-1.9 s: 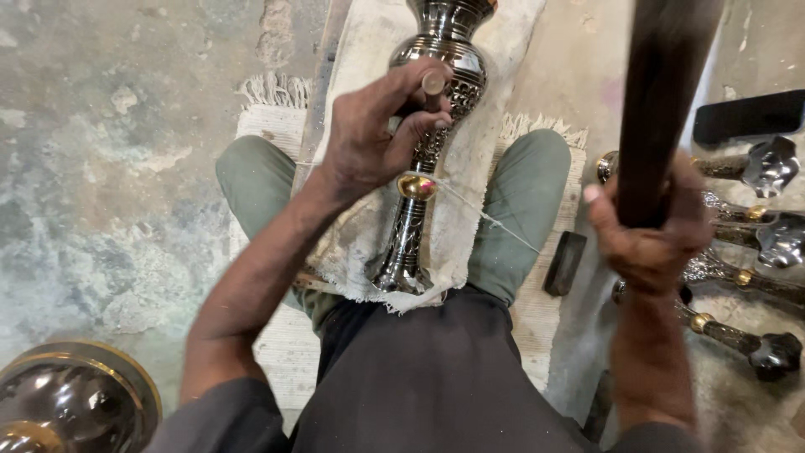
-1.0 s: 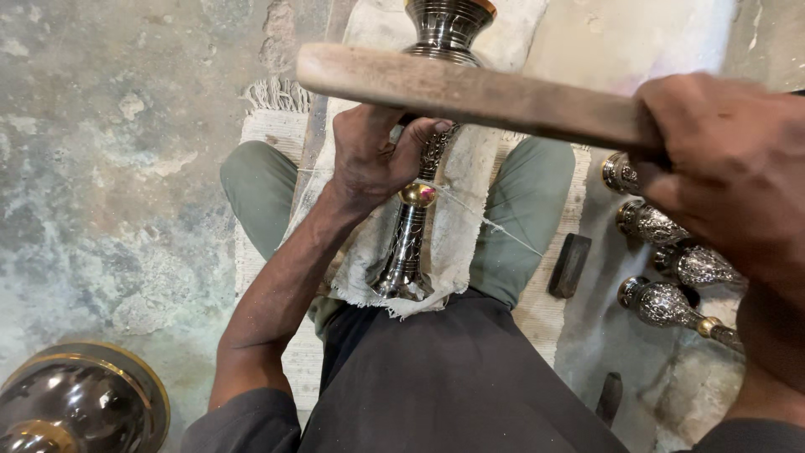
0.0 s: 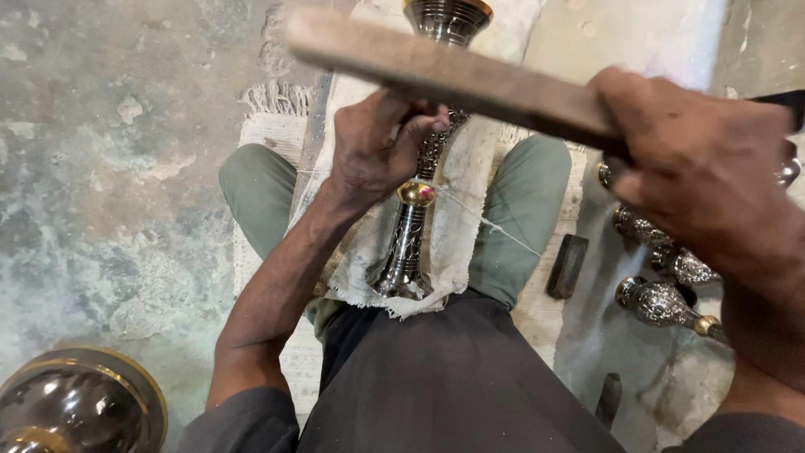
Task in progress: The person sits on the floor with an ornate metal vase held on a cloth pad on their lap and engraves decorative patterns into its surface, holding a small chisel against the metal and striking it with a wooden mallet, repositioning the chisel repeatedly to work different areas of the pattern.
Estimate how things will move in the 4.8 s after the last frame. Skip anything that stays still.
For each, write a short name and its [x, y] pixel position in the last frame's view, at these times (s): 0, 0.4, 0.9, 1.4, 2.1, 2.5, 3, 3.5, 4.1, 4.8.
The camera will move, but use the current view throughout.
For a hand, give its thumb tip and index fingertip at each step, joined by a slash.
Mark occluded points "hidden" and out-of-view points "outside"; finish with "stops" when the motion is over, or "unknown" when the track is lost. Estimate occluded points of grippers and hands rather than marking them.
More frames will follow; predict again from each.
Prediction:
small metal chisel: hidden [432, 100] [428, 105] [451, 88] [482, 121] [481, 119] [481, 123] [484, 125] [472, 127] [484, 126]
wooden mallet stick: [475, 83] [494, 77] [667, 96] [672, 118] [682, 170] [591, 126] [642, 171] [698, 172] [528, 119] [570, 137]
left hand: [434, 116]/[435, 99] [436, 115]/[433, 86] [435, 126]/[436, 86] [448, 113]/[460, 76] [468, 135]/[499, 100] [464, 128]/[493, 102] [467, 137]/[491, 104] [469, 129]/[500, 104] [460, 132]/[501, 112] [466, 132]/[490, 116]
right hand: [612, 133]/[610, 92] [613, 143]/[606, 105] [617, 159]/[654, 124] [598, 179]/[620, 159] [588, 188]/[595, 186] [595, 182]/[605, 186] [591, 186]/[596, 186] [598, 185]/[607, 187] [573, 186]/[587, 193] [580, 197]/[602, 199]

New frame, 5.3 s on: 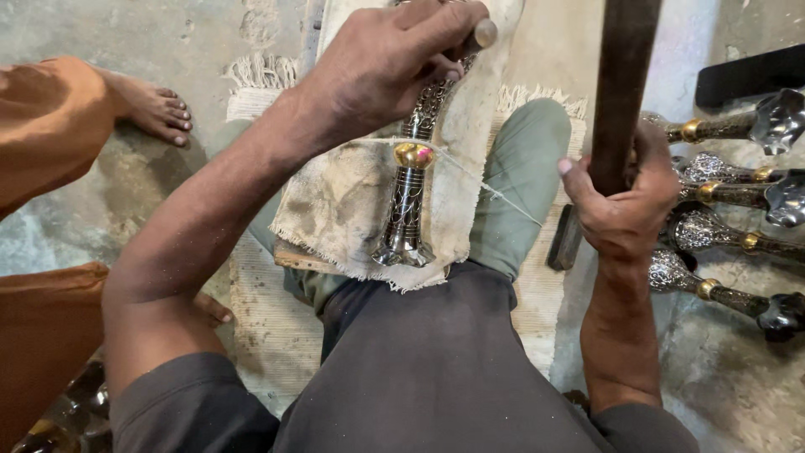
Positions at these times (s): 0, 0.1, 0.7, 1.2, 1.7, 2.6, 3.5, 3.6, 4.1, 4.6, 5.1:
small metal chisel: [470, 44] [475, 48] [468, 48] [469, 39] [469, 38] [473, 36] [476, 33] [473, 36] [466, 37] [475, 33] [494, 46]
wooden mallet stick: [624, 88] [637, 90] [565, 88] [604, 85] [583, 76] [653, 79] [709, 70] [570, 69] [565, 69] [571, 68] [658, 90]
left hand: [451, 63]/[469, 26] [455, 64]/[475, 31] [456, 68]/[466, 37] [450, 55]/[472, 25] [448, 56]/[469, 21] [453, 55]/[467, 17] [461, 50]/[474, 20] [461, 55]/[478, 27] [450, 49]/[479, 24] [454, 45]/[470, 19] [466, 56]/[514, 30]
right hand: [572, 164]/[605, 144] [574, 151]/[609, 132] [588, 161]/[619, 131] [597, 136]/[623, 127] [601, 136]/[625, 127] [599, 124]/[615, 133] [609, 121]/[627, 128] [578, 135]/[608, 138] [581, 129]/[610, 143] [595, 134]/[617, 135] [566, 168]/[618, 142]

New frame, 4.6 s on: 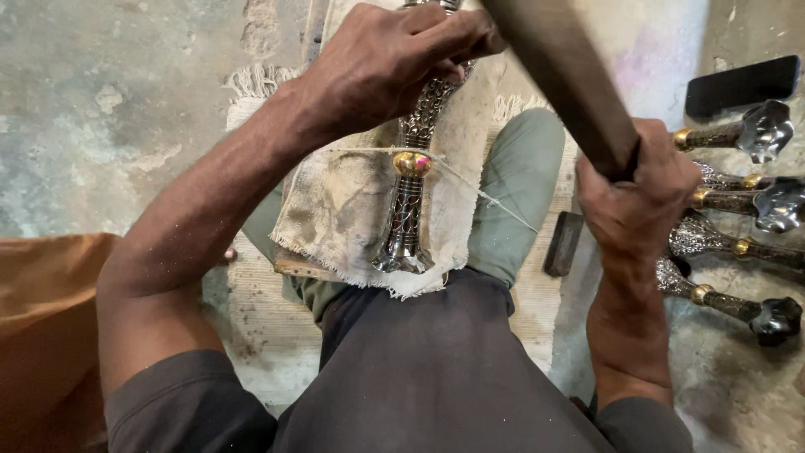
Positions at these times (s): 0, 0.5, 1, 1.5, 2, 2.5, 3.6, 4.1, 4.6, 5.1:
small metal chisel: [475, 50] [493, 63] [489, 66] [490, 59] [489, 57] [487, 52] outside outside outside outside
wooden mallet stick: [566, 82] [649, 103] [561, 99] [611, 95] [573, 88] [619, 88] [741, 27] outside outside outside
left hand: [455, 61]/[471, 37] [467, 71]/[513, 48] [472, 81]/[507, 49] [467, 77]/[499, 40] [466, 73]/[499, 39] [469, 70]/[497, 33] [444, 16]/outside [452, 2]/outside [448, 6]/outside [444, 12]/outside
right hand: [590, 145]/[611, 146] [563, 177]/[612, 152] [570, 169]/[604, 144] [579, 162]/[611, 141] [592, 160]/[615, 138] [600, 156]/[627, 138] [634, 82]/[662, 52] outside outside outside

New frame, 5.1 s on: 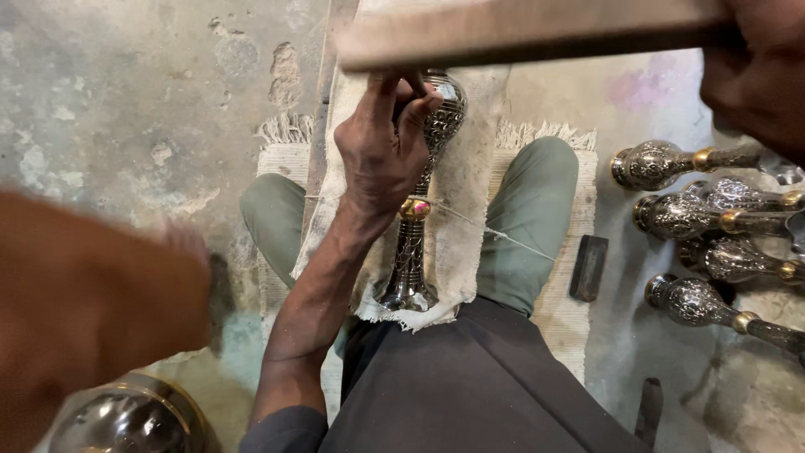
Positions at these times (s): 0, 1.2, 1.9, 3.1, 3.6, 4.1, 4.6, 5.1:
small metal chisel: [414, 82] [413, 74] [416, 88] [417, 97] [420, 92] [421, 89] [425, 90] [425, 68]
wooden mallet stick: [547, 30] [537, 21] [568, 31] [569, 57] [569, 51] [629, 57] [563, 65] [682, 66]
left hand: [433, 92]/[400, 43] [429, 95]/[413, 51] [428, 104]/[420, 66] [431, 113]/[419, 81] [426, 115]/[418, 69] [420, 109]/[419, 62] [432, 110]/[422, 73] [430, 98]/[418, 46]
right hand: [675, 41]/[692, 26] [662, 47]/[667, 37] [674, 57]/[681, 41] [648, 74]/[661, 59] [645, 76]/[662, 60] [641, 77]/[660, 61] [648, 86]/[668, 71] [633, 101]/[642, 89]

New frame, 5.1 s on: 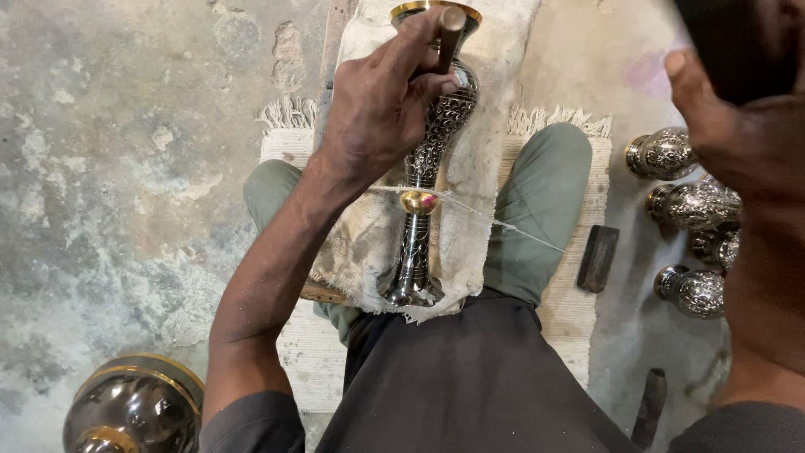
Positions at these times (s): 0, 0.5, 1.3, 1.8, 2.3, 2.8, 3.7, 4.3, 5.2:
small metal chisel: [448, 43] [449, 41] [451, 50] [456, 41] [449, 56] [451, 90] [441, 99] [446, 97] [452, 75]
wooden mallet stick: [736, 44] [579, 28] [533, 24] [633, 34] [552, 46] [588, 64] [493, 68] [525, 71] [578, 56]
left hand: [451, 78]/[441, 17] [452, 77]/[443, 11] [444, 77]/[446, 31] [444, 73]/[457, 17] [456, 82]/[440, 41] [448, 112]/[454, 60] [439, 112]/[447, 71] [451, 111]/[455, 79] [436, 101]/[450, 63]
right hand: [675, 84]/[685, 71] [637, 67]/[664, 20] [635, 71]/[664, 36] [638, 69]/outside [649, 105]/[663, 44] [641, 119]/[666, 86] [609, 105]/[634, 99] [621, 103]/[643, 91] [655, 104]/[674, 107]

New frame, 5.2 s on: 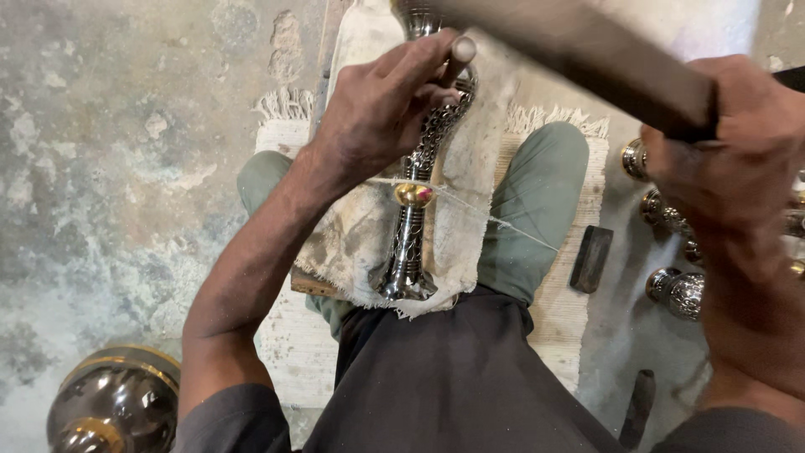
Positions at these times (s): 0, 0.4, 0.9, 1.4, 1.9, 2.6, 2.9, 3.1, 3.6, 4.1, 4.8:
small metal chisel: [455, 63] [427, 31] [460, 51] [458, 52] [460, 54] [464, 59] [472, 56] [467, 41] [471, 29] [473, 31] [477, 37]
wooden mallet stick: [585, 50] [697, 67] [727, 65] [642, 57] [625, 60] [562, 53] [579, 61] [720, 56] [729, 41] [621, 42] [555, 22]
left hand: [438, 90]/[454, 50] [436, 71]/[425, 17] [445, 78]/[456, 26] [453, 85]/[459, 32] [456, 89]/[467, 29] [464, 88]/[464, 42] [459, 92]/[474, 29] [460, 78]/[469, 11] [463, 67]/outside [469, 74]/[476, 2] [467, 71]/[480, 11]
right hand: [661, 103]/[680, 106] [628, 120]/[667, 110] [634, 112]/[688, 53] [617, 106]/[644, 71] [617, 105]/[643, 54] [624, 103]/[630, 79] [634, 115]/[644, 67] [640, 103]/[680, 42] [629, 100]/[668, 59] [641, 95]/[658, 63] [622, 80]/[631, 35]

